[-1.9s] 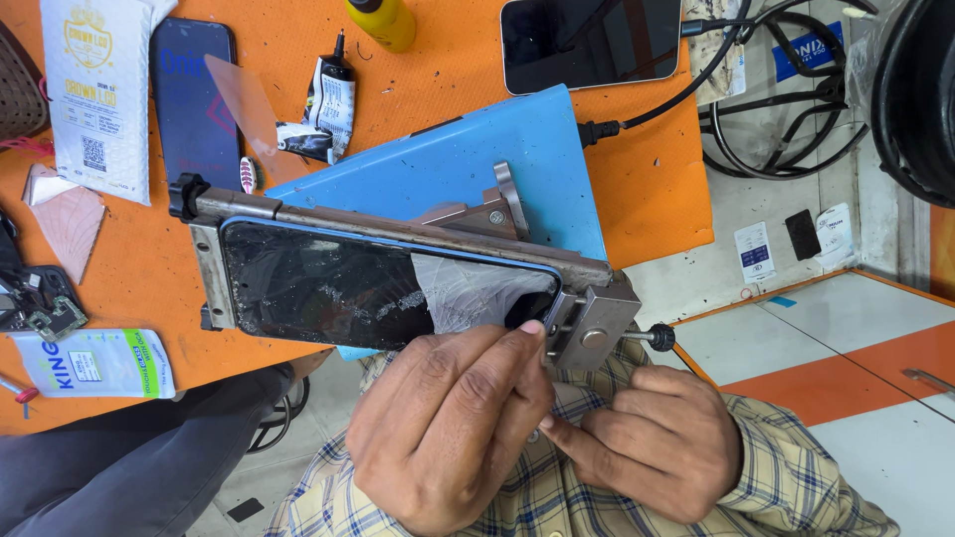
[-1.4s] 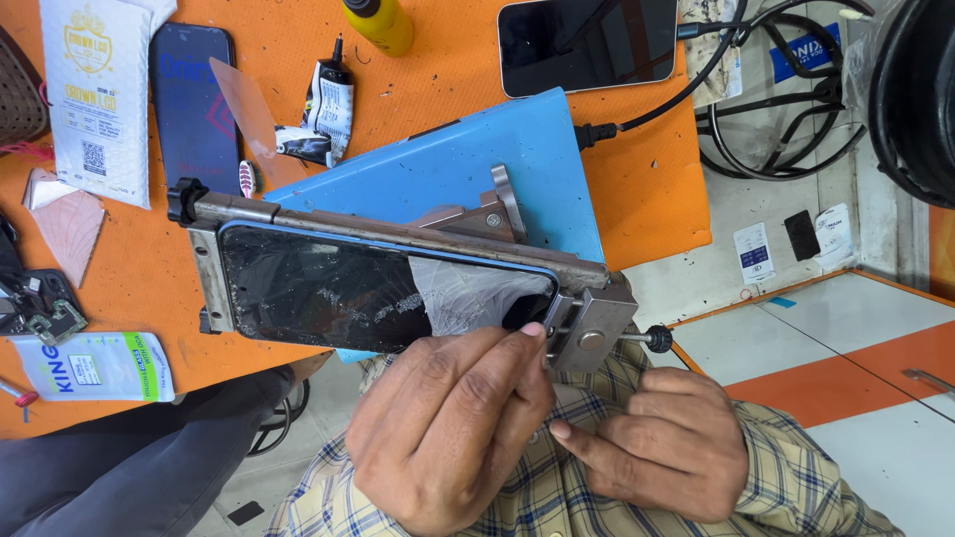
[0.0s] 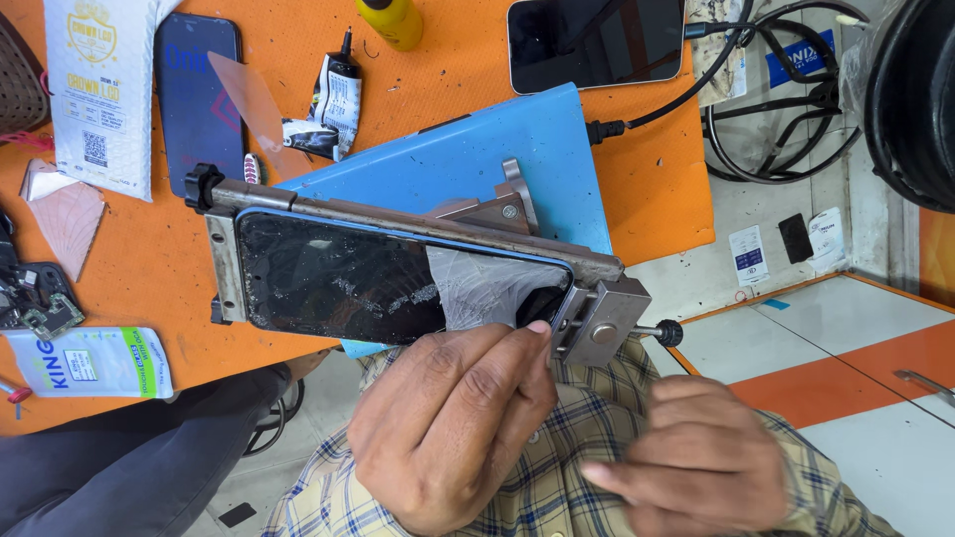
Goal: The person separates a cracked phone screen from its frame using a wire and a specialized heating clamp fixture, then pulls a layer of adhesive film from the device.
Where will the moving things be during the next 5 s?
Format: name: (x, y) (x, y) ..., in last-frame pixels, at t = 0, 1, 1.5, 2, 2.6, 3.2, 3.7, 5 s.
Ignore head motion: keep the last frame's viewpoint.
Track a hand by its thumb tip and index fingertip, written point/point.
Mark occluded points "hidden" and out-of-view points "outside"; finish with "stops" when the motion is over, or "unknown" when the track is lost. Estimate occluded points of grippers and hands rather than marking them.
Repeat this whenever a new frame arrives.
left hand: (540, 341)/(529, 322) (548, 327)/(542, 311) (547, 334)/(542, 312) (553, 344)/(542, 320) (550, 345)/(545, 314) (549, 344)/(543, 321) (482, 378)/(463, 373) (300, 289)/(287, 281)
right hand: (611, 476)/(604, 462) (631, 475)/(652, 466) (574, 451)/(560, 435) (568, 453)/(554, 435) (564, 463)/(547, 438) (560, 465)/(547, 440) (547, 447)/(538, 433) (556, 456)/(548, 438)

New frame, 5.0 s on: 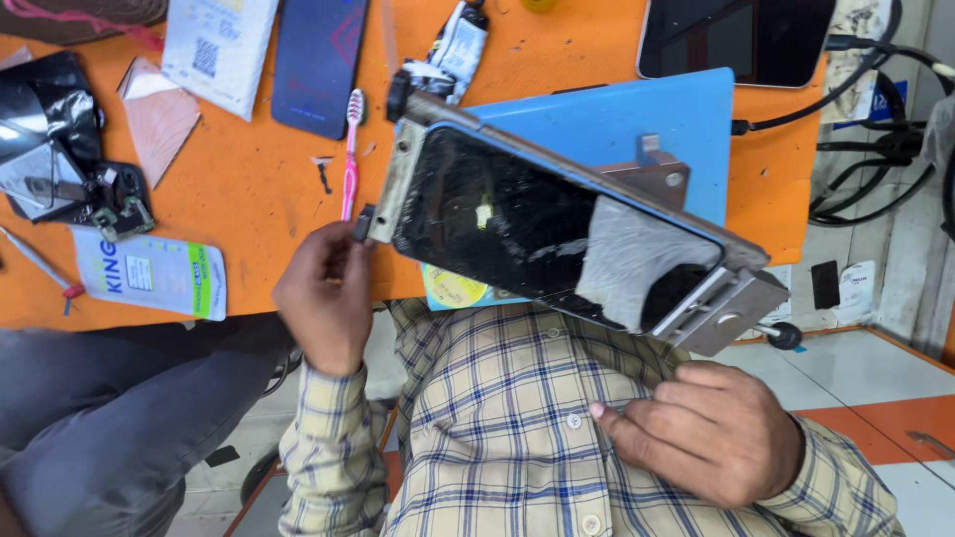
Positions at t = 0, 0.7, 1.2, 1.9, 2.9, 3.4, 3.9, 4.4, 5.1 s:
yellow-green spool of cutting wire: (455, 283) (440, 278) (301, 359) (297, 374) (306, 369) (312, 372) (317, 362) (323, 354) (334, 352)
left hand: (357, 239)/(347, 229) (446, 290)/(384, 234) (358, 341)/(337, 322) (368, 373)/(349, 347) (388, 369)/(362, 342) (398, 372)/(371, 353) (394, 356)/(370, 335) (400, 351)/(380, 322) (414, 361)/(385, 326)
right hand: (611, 434)/(608, 415) (606, 408)/(613, 409) (589, 405)/(605, 404) (580, 416)/(600, 420) (578, 431)/(592, 429) (571, 433)/(586, 434) (567, 439)/(578, 437) (572, 459)/(592, 462) (568, 490)/(580, 484)

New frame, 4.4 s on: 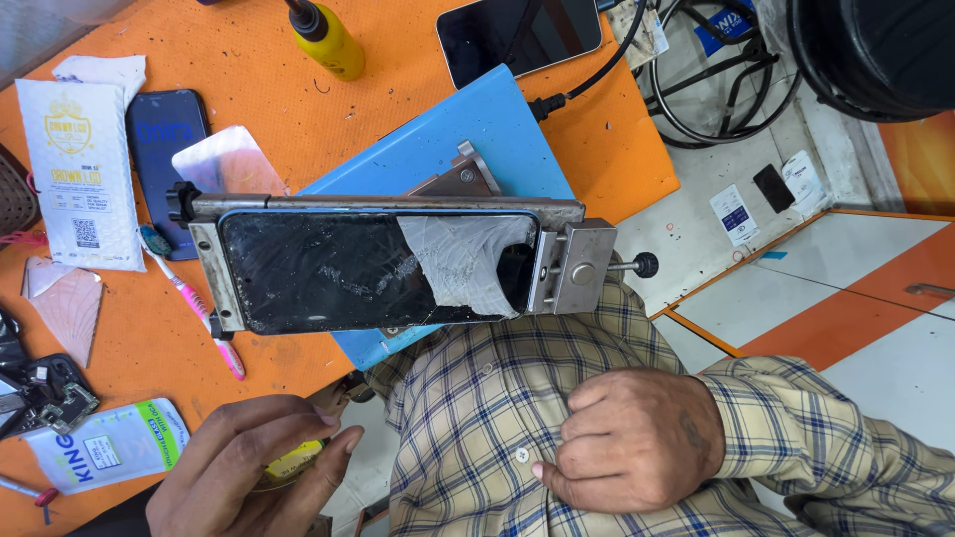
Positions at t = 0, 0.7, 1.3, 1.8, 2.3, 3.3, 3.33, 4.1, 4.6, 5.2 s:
yellow-green spool of cutting wire: (293, 459) (301, 456) (307, 448) (311, 445) (329, 449) (347, 419) (351, 416) (387, 428) (383, 424) (391, 422)
left hand: (350, 433)/(316, 414) (364, 437)/(320, 416) (371, 435)/(323, 406) (375, 434)/(328, 399) (386, 440)/(340, 404) (404, 410)/(358, 385) (408, 408)/(364, 383) (437, 425)/(396, 398) (436, 424)/(392, 396) (440, 422)/(403, 391)
right hand: (544, 475)/(562, 471) (545, 508)/(555, 498) (543, 524)/(553, 511) outside/(542, 513) outside/(548, 526) (661, 261)/(683, 299) (664, 250)/(683, 291) (735, 233)/(771, 252) (922, 463)/(820, 408) (565, 277)/(551, 254)

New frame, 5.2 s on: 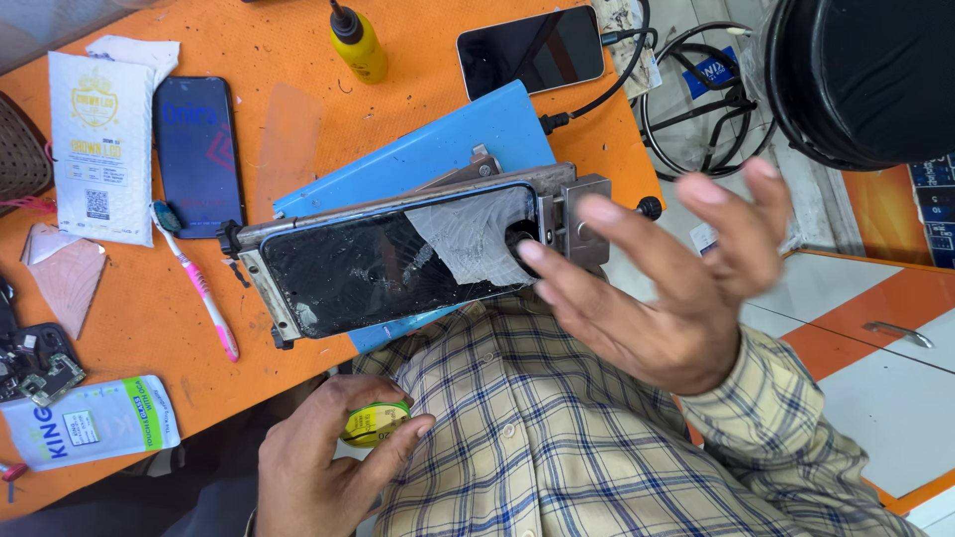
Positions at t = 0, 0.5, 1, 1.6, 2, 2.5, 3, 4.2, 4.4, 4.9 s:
left hand: (424, 425)/(389, 392) (425, 426)/(394, 392) (415, 431)/(379, 397) (419, 426)/(387, 388) (422, 430)/(393, 396) (423, 428)/(393, 396) (425, 431)/(397, 398) (432, 433)/(405, 400) (433, 432)/(406, 402) (428, 431)/(401, 395)
right hand: (554, 287)/(544, 264) (652, 346)/(653, 326) (654, 332)/(669, 317) (664, 332)/(701, 324) (542, 313)/(540, 287) (603, 291)/(619, 269) (596, 295)/(608, 285) (588, 322)/(608, 286) (577, 310)/(594, 292) (610, 282)/(590, 265)

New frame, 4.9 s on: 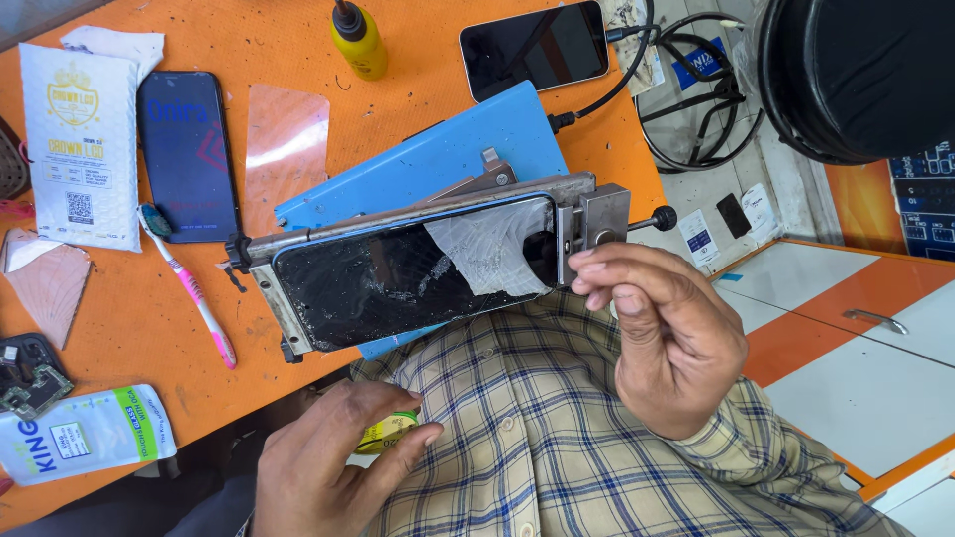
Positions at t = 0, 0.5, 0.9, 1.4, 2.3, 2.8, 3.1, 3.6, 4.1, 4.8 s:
yellow-green spool of cutting wire: (386, 433) (384, 430) (383, 429) (376, 426) (373, 412) (372, 410) (372, 408) (370, 419) (371, 418) (387, 406)
left hand: (432, 435)/(405, 400) (431, 435)/(406, 402) (427, 432)/(405, 397) (423, 427)/(400, 394) (423, 418)/(388, 379) (422, 415)/(386, 375) (421, 415)/(383, 373) (419, 409)/(375, 363) (425, 405)/(374, 378) (441, 398)/(406, 375)
right hand: (620, 288)/(598, 269) (584, 267)/(582, 240) (593, 283)/(591, 257) (588, 298)/(583, 276) (584, 325)/(568, 309) (582, 342)/(560, 331) (580, 351)/(556, 342) (579, 363)/(556, 366) (577, 382)/(556, 385) (574, 403)/(554, 414)

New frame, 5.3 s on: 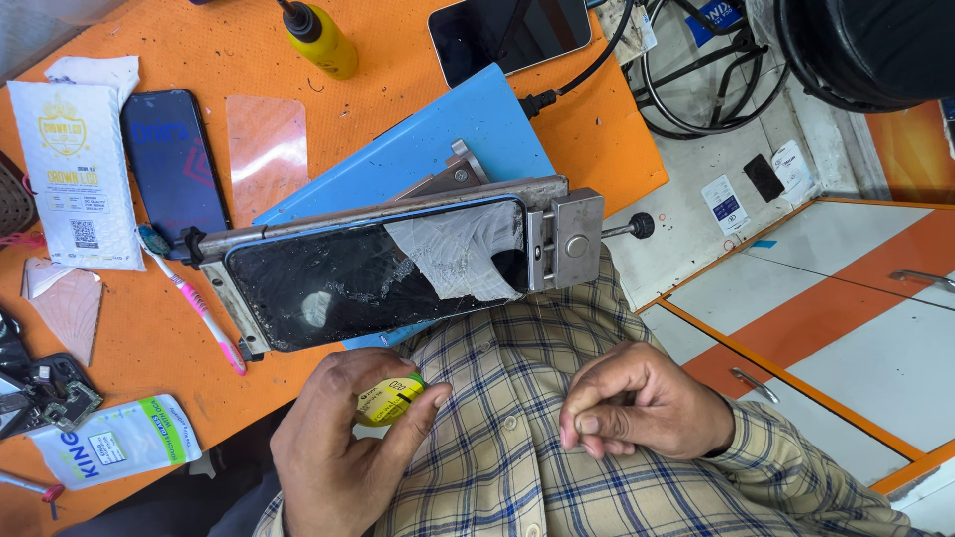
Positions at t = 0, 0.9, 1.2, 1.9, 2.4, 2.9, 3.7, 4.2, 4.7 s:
yellow-green spool of cutting wire: (388, 401) (393, 404) (395, 404) (420, 410) (426, 407) (437, 402) (418, 404) (416, 406) (404, 412)
metal clamp fixture with cracked phone: (398, 265) (398, 265) (398, 265) (398, 265) (405, 259) (358, 262) (416, 266) stops
left hand: (443, 393)/(397, 368) (439, 395)/(407, 368) (439, 397)/(402, 367) (461, 407)/(429, 376) (463, 402)/(431, 372) (476, 400)/(445, 371) (464, 396)/(415, 373) (462, 397)/(413, 373) (452, 401)/(396, 385)
right hand: (570, 419)/(560, 438) (621, 439)/(592, 412) (672, 341)/(634, 304) (735, 207)/(696, 218) (774, 176)/(733, 159) outside (580, 336)/(572, 321) (625, 328)/(582, 274) (591, 304)/(566, 282)

